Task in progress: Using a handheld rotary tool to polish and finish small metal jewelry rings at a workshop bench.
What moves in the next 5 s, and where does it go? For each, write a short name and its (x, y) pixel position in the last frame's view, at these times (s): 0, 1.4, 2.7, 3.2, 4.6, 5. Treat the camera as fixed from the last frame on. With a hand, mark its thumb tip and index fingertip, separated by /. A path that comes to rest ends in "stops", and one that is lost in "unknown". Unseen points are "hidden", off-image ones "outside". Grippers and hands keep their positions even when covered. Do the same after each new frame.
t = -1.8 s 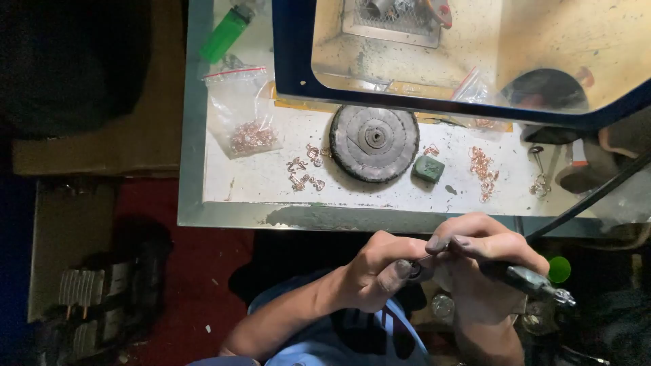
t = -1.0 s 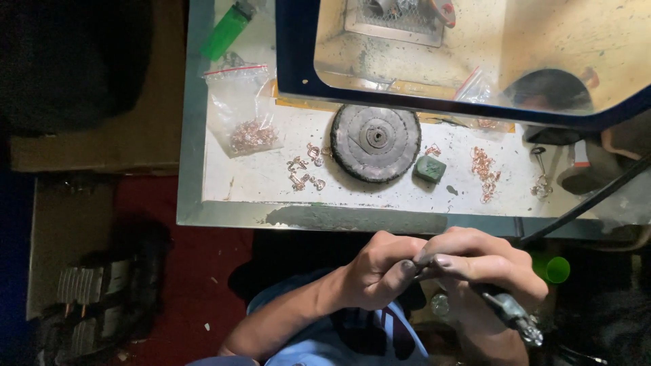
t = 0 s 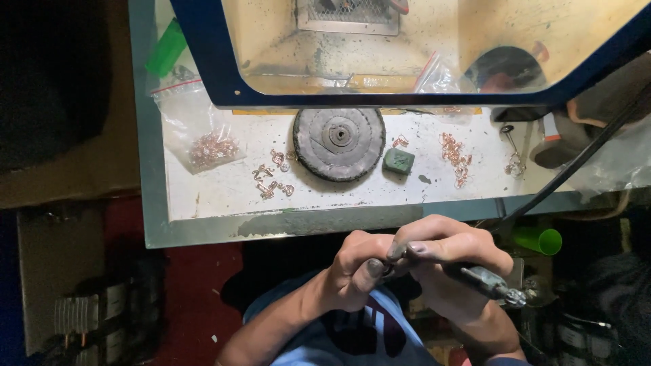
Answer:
gray rotary tool handpiece: (387, 270) (335, 249) (345, 272) (350, 273) (393, 290) (456, 290)
black-handled chuck key: (480, 279) (427, 224) (401, 246) (414, 263) (433, 293) (553, 165)
left hand: (379, 264)/(402, 267) (316, 242)/(353, 229) (347, 275)/(381, 234) (353, 277)/(391, 233) (399, 298)/(439, 254) (454, 306)/(485, 297)
right hand: (418, 260)/(415, 254) (430, 240)/(456, 210) (405, 261)/(402, 245) (436, 299)/(416, 238) (452, 304)/(437, 289) (563, 167)/(568, 167)

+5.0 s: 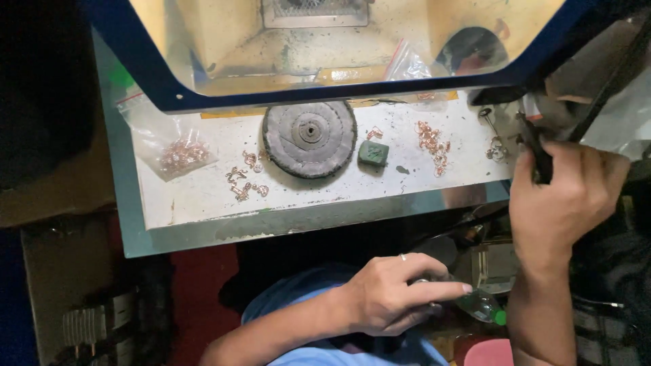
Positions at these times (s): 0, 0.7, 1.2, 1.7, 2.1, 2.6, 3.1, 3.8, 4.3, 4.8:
gray rotary tool handpiece: (432, 283) (419, 266) (406, 273) (395, 255) (390, 249) stops
clear zip bag: hidden hidden hidden hidden hidden hidden hidden (318, 260) (306, 256) (230, 298)
left hand: (432, 299)/(462, 288) (405, 271)/(424, 250) (360, 256)/(388, 240) (314, 261)/(319, 245) (311, 245)/(312, 233) (304, 249)/(307, 235) (299, 244)/(299, 232) (299, 236)/(293, 218) (298, 241)/(291, 226) (241, 299)/(236, 264)
right hand: (542, 150)/(546, 150) (496, 231)/(488, 240) (407, 298)/(415, 244) (389, 260)/(391, 250) (500, 252)/(503, 257) (627, 154)/(642, 147) outside (365, 229)/(362, 244) (331, 244)/(337, 235) (257, 323)/(249, 294)

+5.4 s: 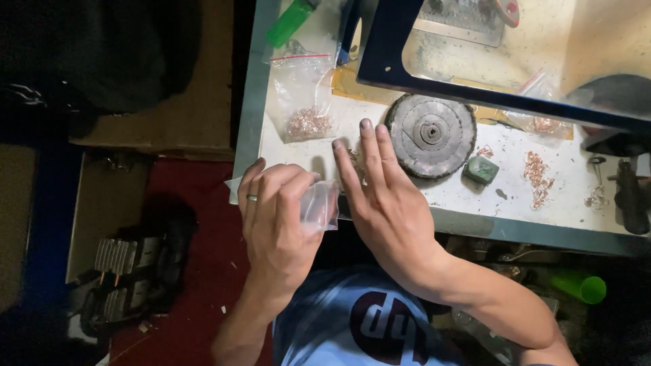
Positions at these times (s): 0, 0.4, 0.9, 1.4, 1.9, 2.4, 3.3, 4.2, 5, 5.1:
clear zip bag: (310, 203) (313, 189) (321, 176) (328, 172) (316, 170) (299, 170) (331, 175) (353, 171) (343, 184) (347, 190)
bunch of small metal rings: (356, 161) (351, 156) (358, 170) (345, 173) (356, 164) (352, 176) (331, 179) hidden hidden (348, 181)
left hand: (330, 182)/(311, 177) (327, 166)/(312, 161) (334, 164)/(321, 150) (342, 162)/(327, 147) (341, 163)/(311, 141) (320, 157)/(291, 141) (352, 168)/(333, 147) (336, 179)/(363, 152) (319, 182)/(314, 182) (326, 194)/(324, 182)
right hand: (359, 183)/(336, 143) (360, 180)/(347, 158) (361, 167)/(365, 166) (350, 171)/(344, 150) (377, 174)/(361, 153) (364, 178)/(361, 173) (342, 178)/(342, 175) (370, 175)/(384, 143) (374, 187)/(388, 152) (365, 196)/(377, 165)

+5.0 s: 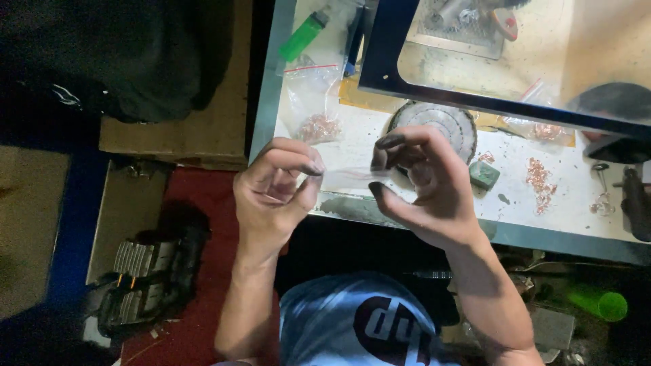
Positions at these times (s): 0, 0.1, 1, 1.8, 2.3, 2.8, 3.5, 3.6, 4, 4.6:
gray rotary tool handpiece: (437, 274) (437, 274) (437, 274) (437, 274) (462, 271) (477, 295) (503, 246) (499, 247) (507, 246) (531, 244)
clear zip bag: (346, 183) (350, 189) (321, 112) (298, 105) stops
bunch of small metal rings: hidden (350, 179) (322, 154) (319, 148) stops
small rose-gold ring: (486, 158) (486, 158) (486, 158) (486, 158) (483, 170) (479, 185) (433, 222) (428, 224) (440, 227) (448, 215)
left hand: (323, 177)/(317, 176) (329, 189)/(327, 176) (306, 94)/(280, 72) (382, 166)/(388, 146) (471, 149)/(487, 161) (476, 184)/(482, 177) (426, 230)/(428, 221) (426, 232)/(427, 222) (436, 232)/(437, 222) (436, 208)/(439, 204)
right hand: (374, 184)/(385, 150) (365, 193)/(376, 163) (383, 169)/(412, 130) (465, 277)/(469, 266) (440, 269)/(439, 271) (460, 296)/(448, 298) (468, 233)/(491, 234) (457, 234)/(486, 230) (450, 234)/(491, 226) (485, 234)/(520, 224)

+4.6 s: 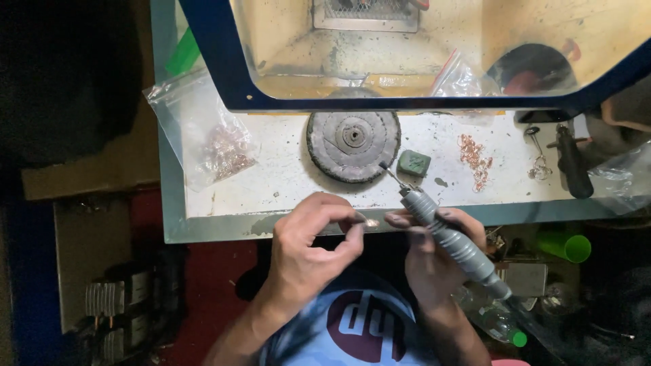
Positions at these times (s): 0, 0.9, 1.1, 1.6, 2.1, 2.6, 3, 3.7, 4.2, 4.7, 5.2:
gray rotary tool handpiece: (454, 242) (490, 226) (489, 225) (428, 226) (426, 219) (423, 223) (425, 222) (422, 223) (423, 226) (422, 223) (424, 218)
small rose-gold ring: (370, 223) (350, 162) (349, 162) (349, 171) stops
left hand: (356, 219)/(355, 216) (329, 163)/(341, 161) (330, 162)/(340, 160) (335, 167)/(341, 166) stops
right hand: (413, 234)/(445, 219) (445, 201)/(480, 199) (446, 195)/(480, 198) (382, 191)/(412, 195) (376, 194)/(406, 192) (372, 195)/(404, 194) (378, 193)/(409, 193) (372, 193)/(405, 193) (374, 199)/(407, 197) (372, 194)/(403, 192) (382, 199)/(413, 191)

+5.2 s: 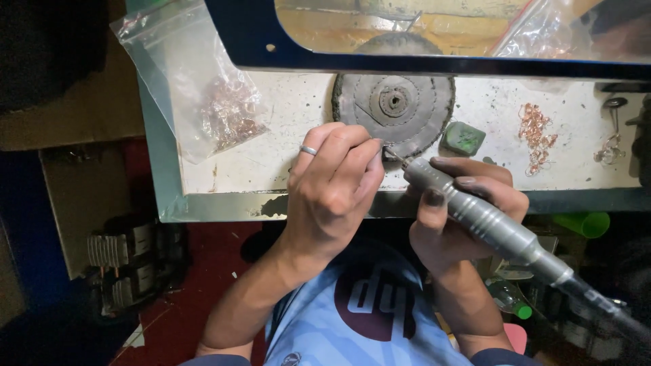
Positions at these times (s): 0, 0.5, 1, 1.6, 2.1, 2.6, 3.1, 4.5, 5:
gray rotary tool handpiece: (486, 221) (494, 237) (471, 224) (474, 218) (474, 214) (538, 249) (571, 238) (589, 171) (574, 192)
small rose-gold ring: (384, 148) (385, 147) (406, 164) (413, 171) (411, 177) (405, 145) (387, 139) (382, 136) (382, 136)
green polishing compound block: (463, 139) (463, 139) (463, 139) (463, 139) (463, 139) (463, 139) (463, 139) (472, 102) (470, 103)
left hand: (373, 140)/(378, 143) (370, 145)/(376, 147) (401, 173)/(401, 181) (404, 179)/(405, 163) (399, 183)/(400, 179) (381, 141)/(389, 145) (355, 137)/(372, 143) (363, 134)/(370, 141) (365, 134)/(371, 140)
right hand: (434, 194)/(473, 184) (455, 202)/(491, 201) (431, 190)/(465, 203) (431, 190)/(465, 200) (423, 186)/(468, 197) (487, 209)/(532, 209) (524, 192)/(563, 207) (543, 127)/(581, 144) (531, 147)/(571, 167)

